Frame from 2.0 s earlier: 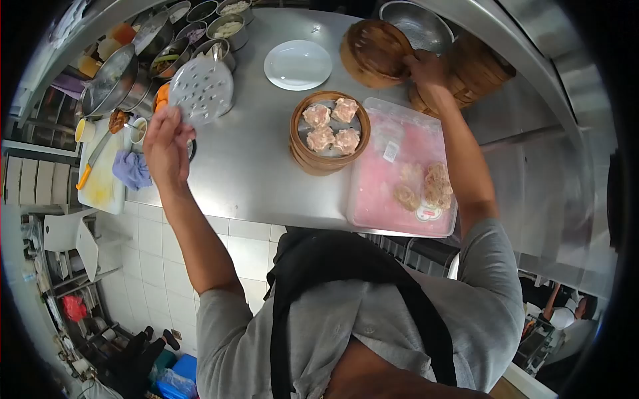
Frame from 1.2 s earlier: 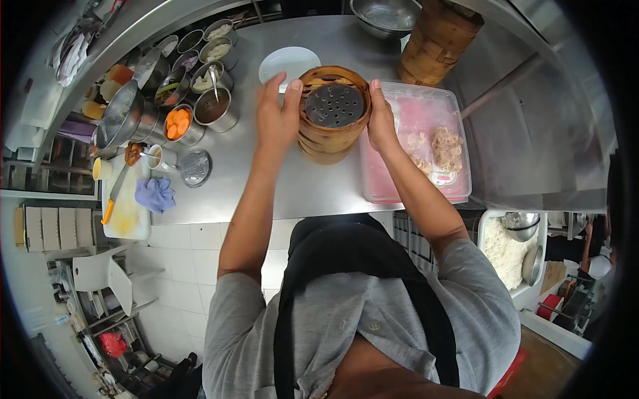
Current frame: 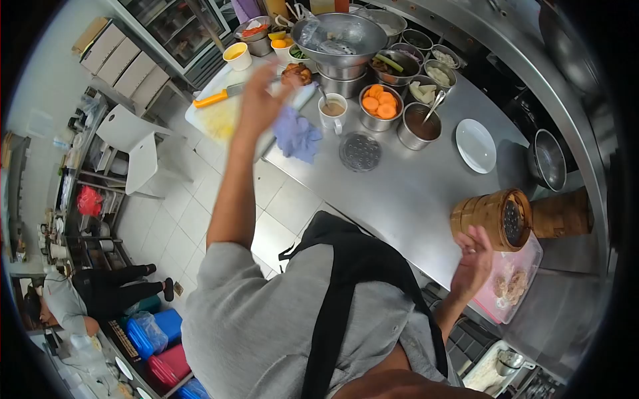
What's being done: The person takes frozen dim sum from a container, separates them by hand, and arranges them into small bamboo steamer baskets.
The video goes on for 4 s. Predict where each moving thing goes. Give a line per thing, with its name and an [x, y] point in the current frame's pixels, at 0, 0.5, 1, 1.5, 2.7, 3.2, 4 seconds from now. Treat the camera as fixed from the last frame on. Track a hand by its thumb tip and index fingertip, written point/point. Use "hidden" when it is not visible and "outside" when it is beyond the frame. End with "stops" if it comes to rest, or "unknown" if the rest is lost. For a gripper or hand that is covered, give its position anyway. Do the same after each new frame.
blue cloth: [298, 136] [343, 161] [420, 207] stops
left hand: [292, 83]/[280, 63] [350, 148]/[355, 141] unknown
right hand: [481, 253]/[479, 228] [356, 134]/[351, 127] [409, 208]/[424, 197] [417, 235]/[426, 228] [537, 261]/[532, 257] [505, 322]/[505, 319] [509, 308]/[519, 292]

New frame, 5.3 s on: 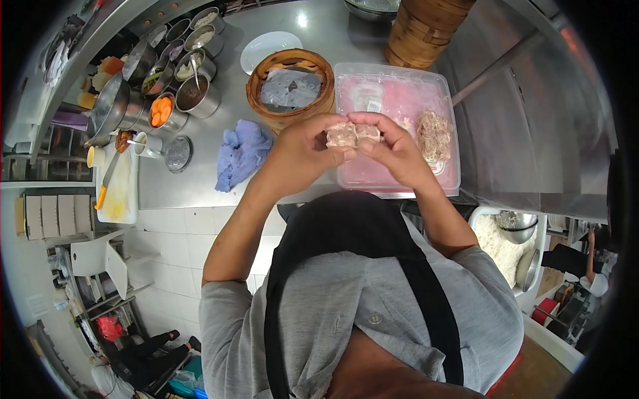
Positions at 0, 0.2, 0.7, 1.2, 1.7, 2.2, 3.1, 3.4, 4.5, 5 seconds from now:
frozen dumpling: [340, 136] [345, 145] [347, 154] [355, 147] [353, 142] [351, 146] [150, 197] [116, 185] [117, 182] [120, 181]
frozen dumpling: [367, 134] [370, 142] [371, 153] [380, 148] [380, 144] [378, 147] [159, 194] [121, 186] [124, 185] [127, 184]
orange-handled knife: [106, 182] [106, 182] [106, 182] [106, 182] [106, 182] [106, 182] [106, 182] [109, 180] [105, 219] [110, 219]
left hand: [350, 155]/[348, 127] [349, 164]/[349, 125] [350, 171]/[350, 135] [360, 164]/[362, 132] [360, 160]/[360, 126] [359, 164]/[357, 130] [117, 200]/[110, 197] [107, 196]/[101, 187] [98, 246]/[96, 231] [100, 243]/[99, 228]
right hand: [361, 144]/[351, 121] [363, 151]/[353, 123] [366, 161]/[354, 132] [374, 159]/[363, 128] [376, 156]/[363, 126] [374, 157]/[360, 130] [146, 201]/[145, 194] [115, 194]/[111, 182] [117, 191]/[115, 183] [120, 190]/[118, 182]

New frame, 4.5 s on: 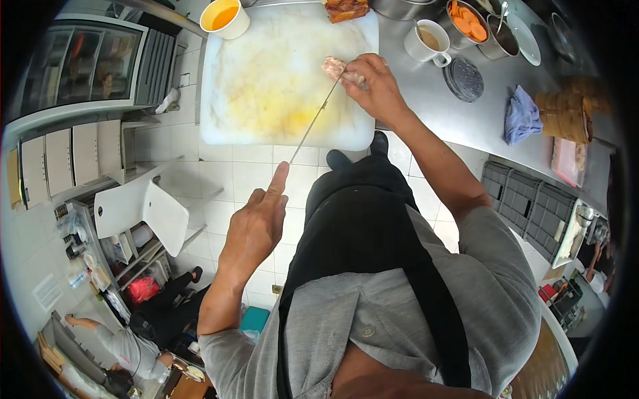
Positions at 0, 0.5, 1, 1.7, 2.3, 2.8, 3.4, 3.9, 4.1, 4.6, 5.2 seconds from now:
frozen dumpling: [333, 68] [334, 68] [333, 68] [484, 78] [573, 115] [585, 113] stops
frozen dumpling: [352, 78] [355, 79] [353, 77] [512, 100] [585, 138] [587, 122] stops
orange-handled knife: [305, 138] [301, 137] [303, 129] [257, 87] stops
left hand: [281, 203]/[282, 167] [277, 194]/[280, 157] [274, 184]/[272, 150] [342, 81]/[359, 65] [585, 136]/[587, 115] [592, 124]/[599, 117] [581, 149]/[579, 136] [591, 164]/[591, 157] stops
right hand: [348, 84]/[348, 68] [349, 84]/[349, 69] [348, 85]/[354, 67] [342, 87]/[349, 77] [589, 147]/[595, 135] [591, 134]/[600, 120] [578, 157]/[584, 156] [592, 165]/[587, 156] [586, 153]/[581, 148] [594, 161]/[591, 161] [596, 161]/[591, 156]

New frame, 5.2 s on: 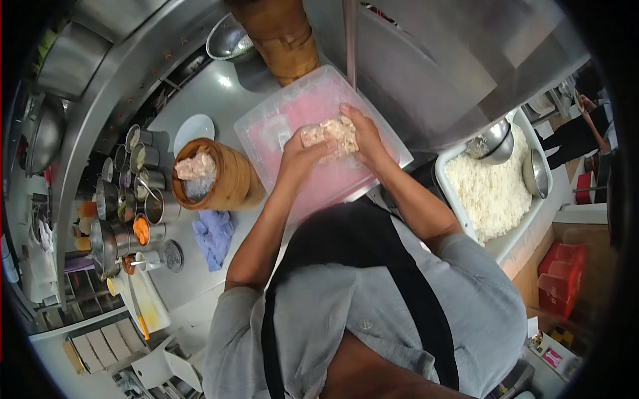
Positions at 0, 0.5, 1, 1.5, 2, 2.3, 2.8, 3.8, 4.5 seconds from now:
frozen dumpling: [344, 143] [363, 131] [343, 135] [307, 144] [186, 182] [182, 191] stops
frozen dumpling: [344, 127] [372, 116] [366, 136] [345, 132] [190, 187] [194, 182] [199, 186] stops
clump of frozen dumplings: [319, 137] [321, 144] hidden hidden hidden hidden hidden hidden [321, 157]
left hand: [329, 142]/[324, 128] [324, 149]/[311, 130] [349, 147]/[345, 123] [301, 156]/[286, 134] [185, 195]/[171, 187] [171, 218]/[161, 213] [59, 339]/[51, 336] unknown
right hand: [343, 105]/[334, 113] [388, 101]/[360, 109] [359, 144]/[351, 119] [334, 141]/[333, 117] [194, 198]/[179, 182] [199, 194]/[192, 184] [171, 261]/[169, 241] [208, 261]/[202, 248] [193, 266]/[195, 258]

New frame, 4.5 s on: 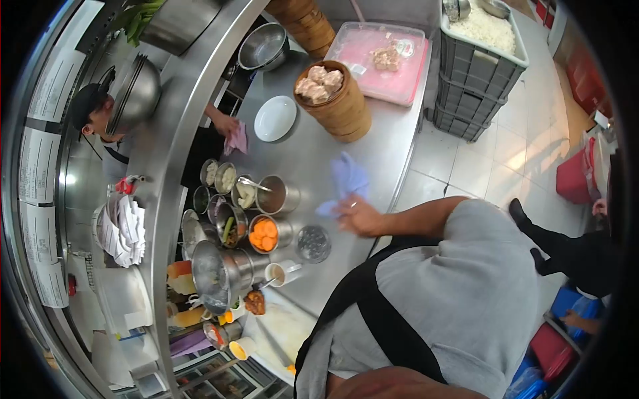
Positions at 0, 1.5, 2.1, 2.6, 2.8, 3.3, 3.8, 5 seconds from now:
blue cloth: [345, 184] [339, 193] [339, 193] [339, 193] [339, 193] [339, 193] [354, 196] [369, 184]
left hand: [60, 352]/[53, 351] [456, 189]/[456, 180] [443, 245]/[440, 236] [432, 272]/[430, 265] [425, 271]/[422, 261] [389, 205]/[380, 196] [379, 168]/[370, 172] [310, 259]/[309, 262]
right hand: [343, 229]/[340, 220] [498, 283]/[499, 286] [499, 238]/[496, 242] [527, 332]/[524, 335] [517, 340]/[513, 342] [508, 260]/[508, 262] [437, 159]/[430, 161] [375, 182]/[361, 161]

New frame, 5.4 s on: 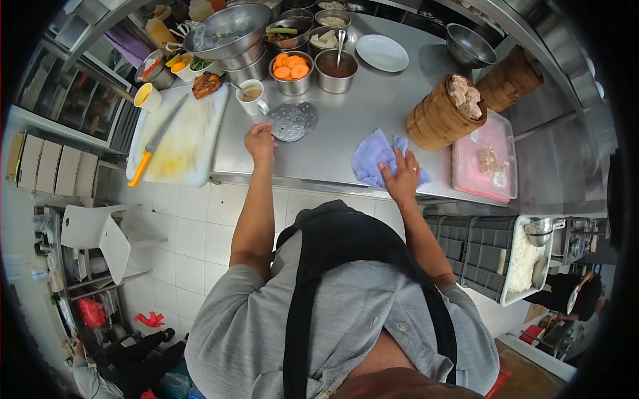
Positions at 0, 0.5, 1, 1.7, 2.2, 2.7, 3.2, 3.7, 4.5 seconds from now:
perforated metal steamer disc: [287, 123] [289, 124] [344, 121] [247, 125] [248, 134] [244, 148] [355, 139] stops
bamboo steamer basket: hidden hidden [248, 138] [248, 138] [248, 138] [245, 149] [355, 141] stops
left hand: [271, 124]/[270, 123] [271, 127]/[271, 127] [324, 146]/[321, 138] [243, 147]/[238, 139] [227, 139]/[221, 145] [221, 153]/[215, 156] [314, 121]/[310, 125] unknown
right hand: [382, 166]/[397, 149] [383, 165]/[398, 149] [389, 163]/[403, 148] [394, 162]/[404, 149] [393, 162]/[404, 150] [395, 162]/[406, 150] [408, 158]/[415, 156] [403, 161]/[418, 150] [293, 19]/outside

